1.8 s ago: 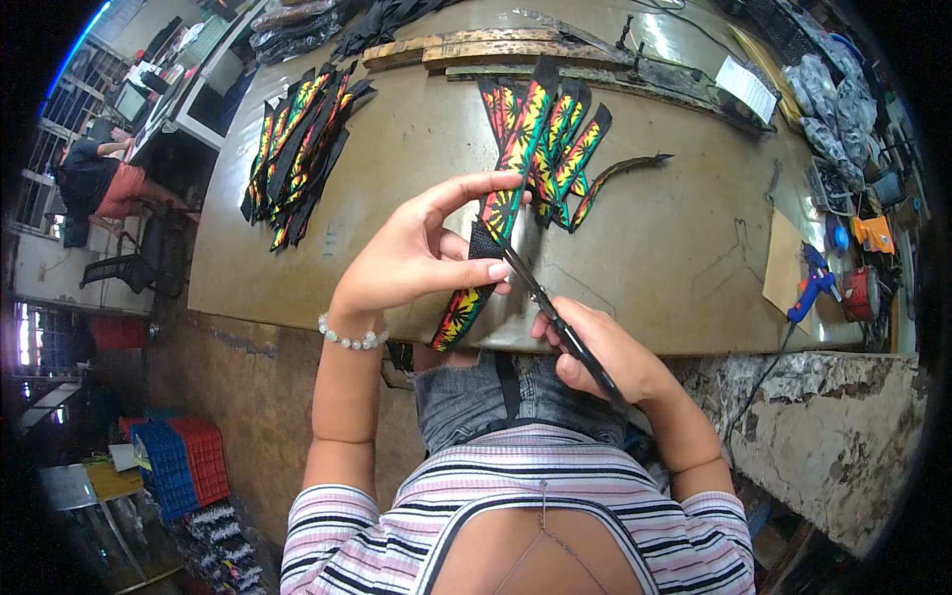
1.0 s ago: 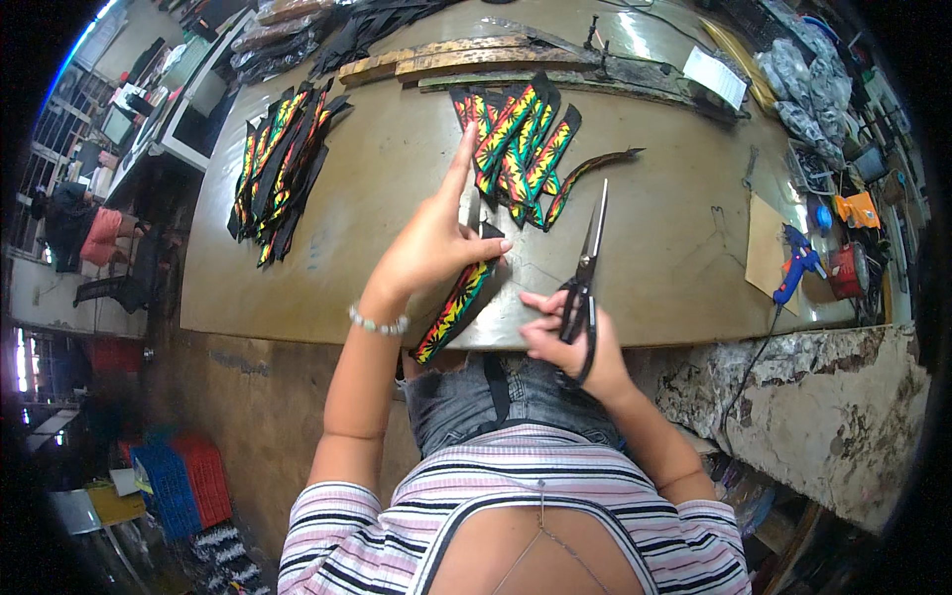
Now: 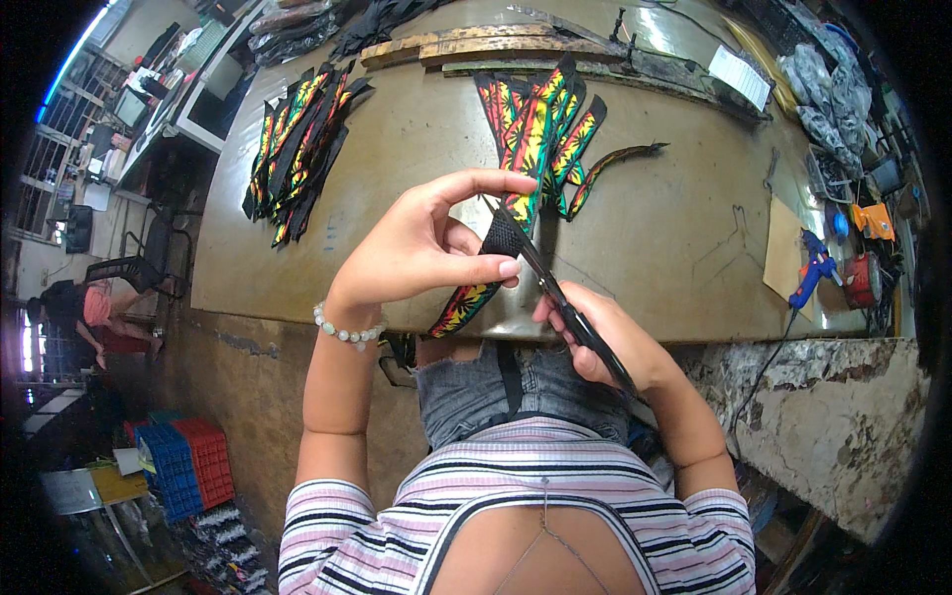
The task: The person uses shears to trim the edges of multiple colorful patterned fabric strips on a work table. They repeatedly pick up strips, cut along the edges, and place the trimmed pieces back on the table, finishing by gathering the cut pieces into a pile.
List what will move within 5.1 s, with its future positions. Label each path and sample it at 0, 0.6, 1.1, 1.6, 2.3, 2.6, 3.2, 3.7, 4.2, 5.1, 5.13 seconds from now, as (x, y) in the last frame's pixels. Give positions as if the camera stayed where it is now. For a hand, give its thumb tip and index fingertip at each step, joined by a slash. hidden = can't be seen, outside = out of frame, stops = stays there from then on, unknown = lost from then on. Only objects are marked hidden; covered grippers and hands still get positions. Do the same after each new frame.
black-handled shears: (552, 290) (603, 256) (716, 201) (547, 310) (592, 293) (587, 292) (630, 237) (554, 290) (549, 307) (633, 275) (629, 279)
long colorful leaf-patterned strap: (483, 275) (471, 264) (532, 232) (479, 281) (531, 267) (521, 268) (555, 230) (443, 227) (464, 300) (482, 267) (481, 271)
left hand: (515, 269)/(522, 188) (519, 222)/(529, 126) (501, 273)/(521, 265) (502, 275)/(528, 178) (568, 253)/(589, 178) (562, 249)/(591, 169) (559, 275)/(539, 223) (464, 236)/(467, 163) (504, 286)/(529, 195) (520, 222)/(494, 152) (524, 230)/(497, 167)
right hand: (560, 361)/(545, 319) (550, 305)/(562, 296) (662, 200)/(644, 195) (543, 378)/(536, 324) (570, 328)/(587, 328) (564, 330)/(587, 328) (520, 289)/(545, 250) (546, 340)/(537, 325) (560, 364)/(553, 346) (582, 320)/(585, 312) (568, 327)/(574, 314)

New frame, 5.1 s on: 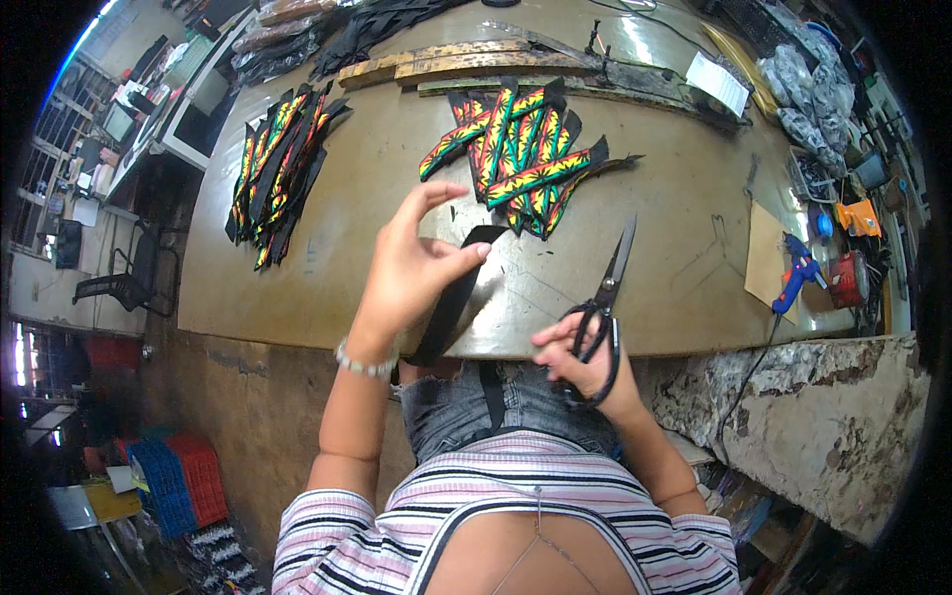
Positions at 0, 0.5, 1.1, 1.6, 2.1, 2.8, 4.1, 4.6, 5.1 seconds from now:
black-handled shears: (604, 296) (696, 180) (560, 243) (492, 361) (575, 350) (560, 327) (537, 332) (529, 335) (566, 322)
long colorful leaf-patterned strap: (454, 295) (541, 231) (166, 348) (178, 316) (502, 261) (486, 298) (444, 291) (472, 286) (488, 276)
left hand: (495, 253)/(468, 189) (480, 327)/(476, 321) (145, 344)/(132, 321) (238, 387)/(174, 217) (527, 285)/(557, 164) (516, 291)/(540, 201) (445, 319)/(456, 228) (477, 307)/(492, 223) (520, 252)/(539, 184)
right hand: (543, 346)/(551, 332) (569, 205)/(601, 206) (563, 262)/(504, 266) (503, 429)/(483, 386) (571, 401)/(550, 369) (539, 378)/(556, 363) (524, 391)/(513, 355) (550, 395)/(533, 384) (552, 361)/(564, 371)

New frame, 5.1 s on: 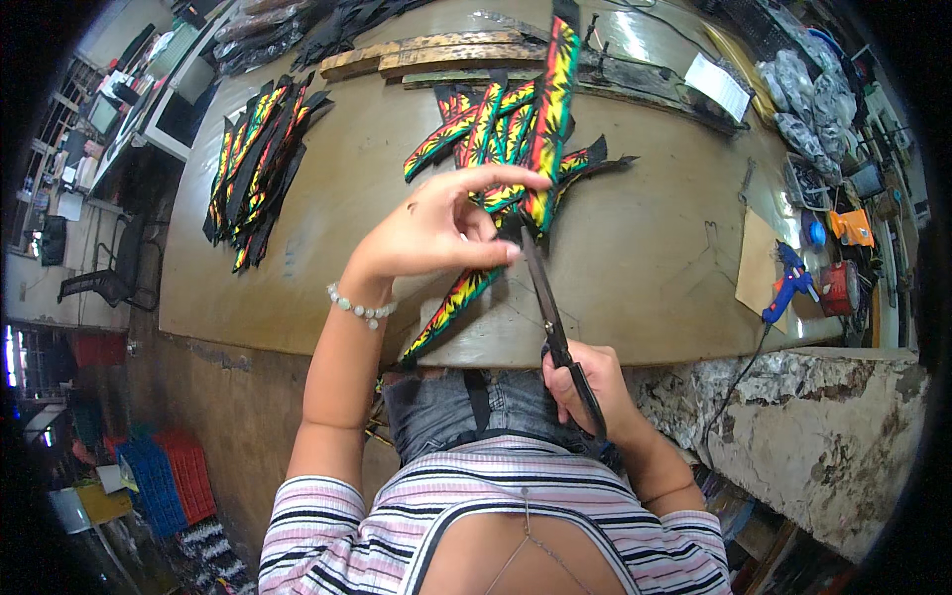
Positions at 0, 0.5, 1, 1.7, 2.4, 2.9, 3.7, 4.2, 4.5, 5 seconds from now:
black-handled shears: (553, 333) (643, 217) (497, 359) (498, 353) (567, 312) (732, 199) (536, 359) (577, 303) (699, 226) (529, 342)
long colorful leaf-patterned strap: (473, 286) (498, 275) (405, 281) (436, 302) (457, 307) (518, 281) (449, 323) (459, 317) (546, 274) (452, 286)
left hand: (506, 262)/(528, 188) (464, 333)/(450, 324) (402, 278)/(439, 236) (452, 325)/(468, 236) (515, 270)/(510, 177) (479, 339)/(500, 310) (472, 320)/(497, 223) (524, 262)/(531, 185) (508, 332)/(513, 314) (470, 314)/(490, 207)
right hand: (538, 375)/(550, 382) (526, 258)/(561, 248) (491, 420)/(475, 373) (490, 422)/(493, 379) (499, 362)/(517, 353) (680, 220)/(631, 187) (553, 411)/(538, 408) (514, 353)/(529, 334) (588, 263)/(615, 242) (526, 420)/(518, 362)

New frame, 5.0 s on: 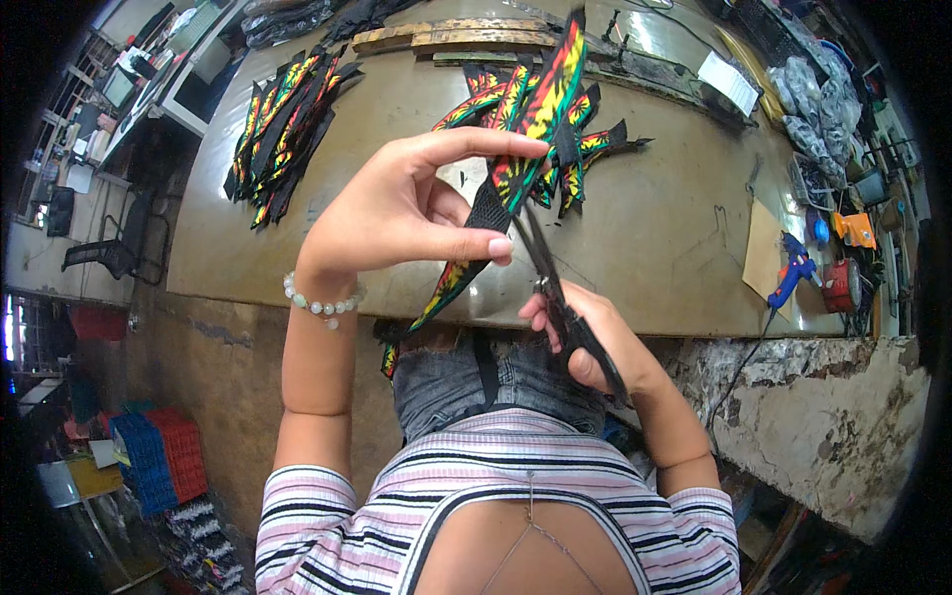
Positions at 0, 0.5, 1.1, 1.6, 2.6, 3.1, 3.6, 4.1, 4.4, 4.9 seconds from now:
black-handled shears: (552, 293) (554, 282) (560, 253) (632, 217) (547, 285) (584, 254) (744, 203) (536, 298) (521, 310) (506, 317)
long colorful leaf-patterned strap: (488, 220) (495, 227) (503, 260) (453, 231) (468, 268) (492, 269) (574, 234) (457, 224) (471, 241) (460, 248)
left hand: (504, 247)/(526, 152) (507, 245)/(526, 158) (552, 204)/(545, 127) (455, 264)/(473, 200) (501, 257)/(513, 169) (555, 224)/(556, 114) (516, 279)/(544, 256) (481, 255)/(501, 155) (474, 272)/(489, 171) (470, 279)/(475, 169)
right hand: (549, 366)/(538, 319) (554, 354)/(546, 324) (484, 317)/(501, 281) (629, 278)/(550, 215) (536, 340)/(547, 344) (509, 307)/(530, 277) (676, 206)/(661, 194) (528, 372)/(510, 325) (506, 390)/(498, 334) (486, 392)/(491, 337)

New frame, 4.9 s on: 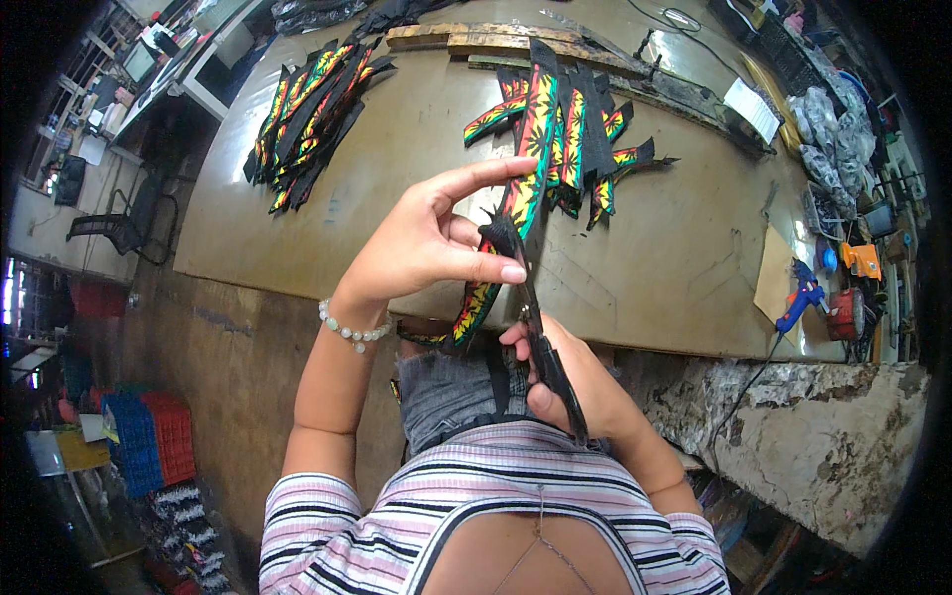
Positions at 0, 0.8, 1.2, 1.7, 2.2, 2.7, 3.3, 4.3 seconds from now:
black-handled shears: (533, 323) (550, 318) (564, 315) (613, 270) (710, 190) (536, 293) (529, 293) (588, 289)
long colorful leaf-patterned strap: (494, 250) (483, 278) (495, 273) (511, 237) (555, 223) (472, 217) (477, 239) (498, 237)
left hand: (503, 281)/(514, 173) (503, 312)/(531, 193) (507, 303)/(543, 201) (570, 213)/(577, 141) (522, 275)/(522, 272) (492, 242)/(521, 159) (484, 268)/(508, 167) (547, 226)/(546, 131)
right hand: (509, 396)/(515, 342) (601, 351)/(534, 379) (582, 359)/(560, 372) (587, 307)/(571, 316) (605, 194)/(619, 185) (526, 370)/(520, 330) (581, 350)/(515, 340) (584, 322)/(566, 346)

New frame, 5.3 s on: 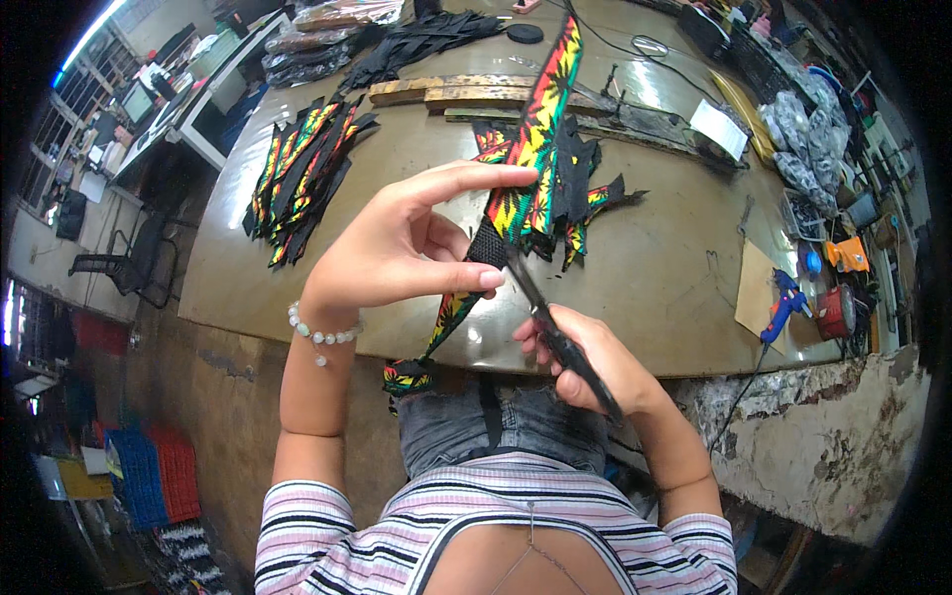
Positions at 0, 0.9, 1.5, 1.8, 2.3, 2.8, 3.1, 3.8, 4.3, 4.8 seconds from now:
black-handled shears: (543, 317) (567, 298) (613, 168) (499, 153) (314, 177) (560, 68) (706, 140) (689, 171) (680, 162) (553, 331)
long colorful leaf-patterned strap: (483, 253) (492, 278) (469, 249) (348, 284) (236, 341) (395, 275) (512, 265) (484, 215) (510, 273) (522, 244)
left hand: (491, 292)/(508, 182) (526, 261)/(543, 185) (484, 301)/(452, 198) (330, 347)/(319, 323) (152, 492)/(139, 472) (337, 336)/(319, 308) (484, 309)/(500, 257) (445, 262)/(462, 233) (484, 291)/(506, 258) (521, 268)/(538, 189)
right hand: (543, 391)/(528, 336) (549, 324)/(574, 346) (501, 233)/(527, 221) (396, 215)/(429, 202) (267, 241)/(292, 214) (466, 175)/(503, 138) (622, 165)/(647, 150) (632, 172)/(649, 172) (621, 175)/(624, 170) (543, 390)/(533, 346)

